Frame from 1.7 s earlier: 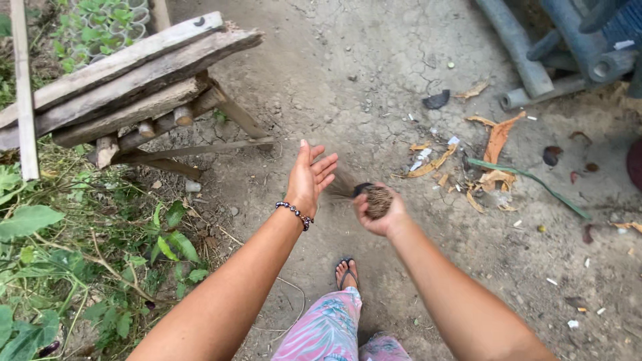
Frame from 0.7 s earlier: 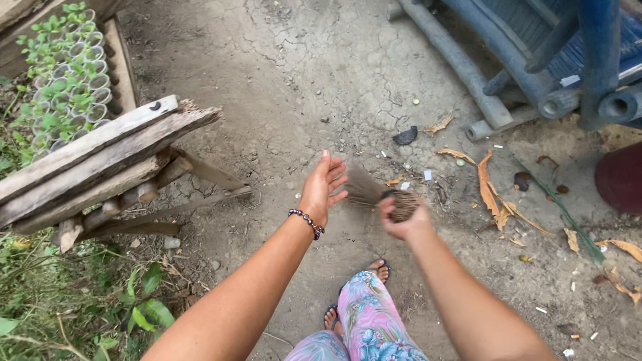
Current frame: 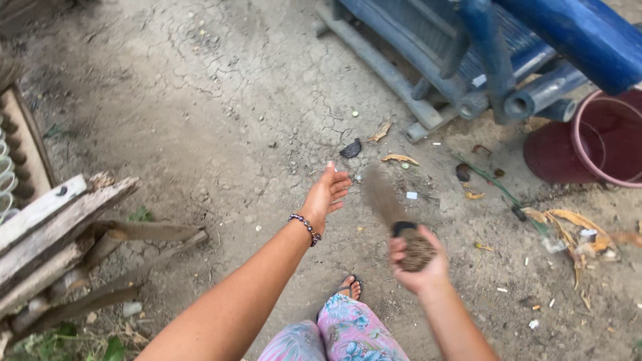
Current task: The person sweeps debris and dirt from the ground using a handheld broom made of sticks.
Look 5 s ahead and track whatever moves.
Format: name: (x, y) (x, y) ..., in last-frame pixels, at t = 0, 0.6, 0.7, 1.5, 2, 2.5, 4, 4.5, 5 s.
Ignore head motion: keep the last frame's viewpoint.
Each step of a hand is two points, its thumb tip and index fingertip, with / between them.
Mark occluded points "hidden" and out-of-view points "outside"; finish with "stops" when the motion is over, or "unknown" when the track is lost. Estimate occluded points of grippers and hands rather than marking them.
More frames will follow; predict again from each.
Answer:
stick broom: (401, 227) (478, 211) (436, 188) (427, 147) (323, 93) (383, 112) (387, 108) (330, 130) (464, 161)
left hand: (330, 164)/(348, 175) (358, 119)/(371, 136) (360, 112)/(374, 131) (267, 21)/(291, 49) outside/(274, 15) outside/(271, 21) outside/(254, 27) outside/(312, 30) (353, 28)/(364, 57)
right hand: (424, 227)/(400, 234) (472, 209)/(457, 211) (433, 187)/(418, 193) (415, 144)/(402, 148) (352, 100)/(338, 98) (390, 114)/(376, 122) (402, 113)/(390, 103) (357, 135)/(337, 137) (473, 168)/(447, 173)

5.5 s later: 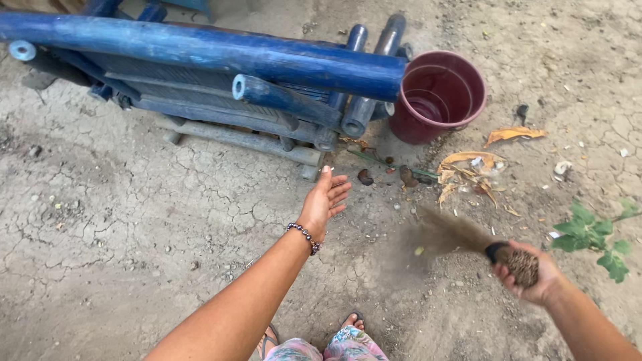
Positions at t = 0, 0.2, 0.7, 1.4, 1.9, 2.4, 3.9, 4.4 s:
stick broom: (481, 246) (507, 224) (471, 228) (380, 245) (474, 232) (432, 223) (361, 219) (346, 213)
left hand: (326, 169)/(346, 178) (334, 168)/(353, 179) (339, 162)/(358, 173) (392, 158)/(402, 172) (428, 126)/(432, 130) (430, 135)/(426, 127) (392, 148)/(399, 128) (356, 149)/(362, 127)
right hand: (506, 243)/(490, 257) (516, 233)/(501, 244) (493, 224)/(474, 236) (394, 239)/(383, 238) (486, 244)/(461, 240) (447, 229)/(431, 224) (372, 214)/(360, 211) (356, 208)/(340, 206)

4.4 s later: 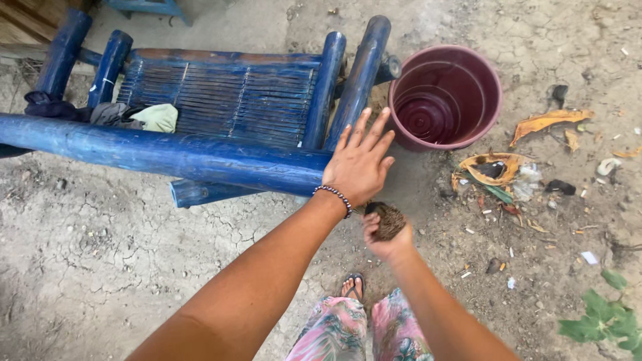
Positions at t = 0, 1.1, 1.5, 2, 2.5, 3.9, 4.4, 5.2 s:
stick broom: (384, 220) (597, 253) (561, 333) outside (565, 325) (537, 177) (538, 202) (636, 177)
long green stalk: (494, 190) (494, 190) (494, 190) (494, 190) (494, 190) (533, 70) (547, 84) (547, 84)
left hand: (390, 162)/(390, 133) (452, 251)/(437, 227) (456, 257)/(441, 235) (459, 257)/(445, 234) (498, 222)/(483, 202) (484, 164)/(472, 149) (498, 160)/(487, 146) (553, 155)/(538, 138)
right hand: (394, 212)/(376, 213) (618, 259)/(601, 274) (608, 327)/(592, 360) outside (598, 331)/(564, 322) (557, 200)/(519, 191) (557, 214)/(538, 203) outside/(616, 199)

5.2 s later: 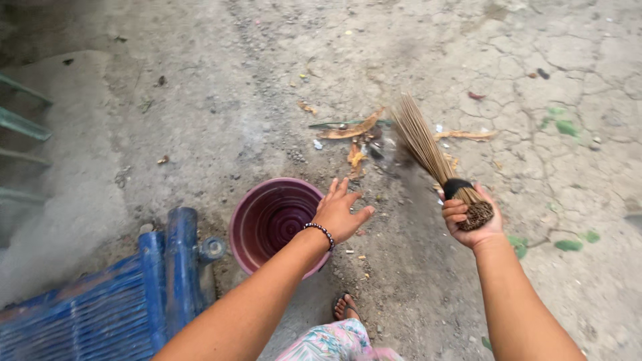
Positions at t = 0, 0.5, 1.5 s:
stick broom: (443, 170) outside (600, 246)
left hand: (372, 211)/(359, 195) (473, 218)/(459, 194) (572, 169)/(549, 156)
right hand: (477, 184)/(445, 194) outside/(641, 303) (637, 274)/(591, 269)

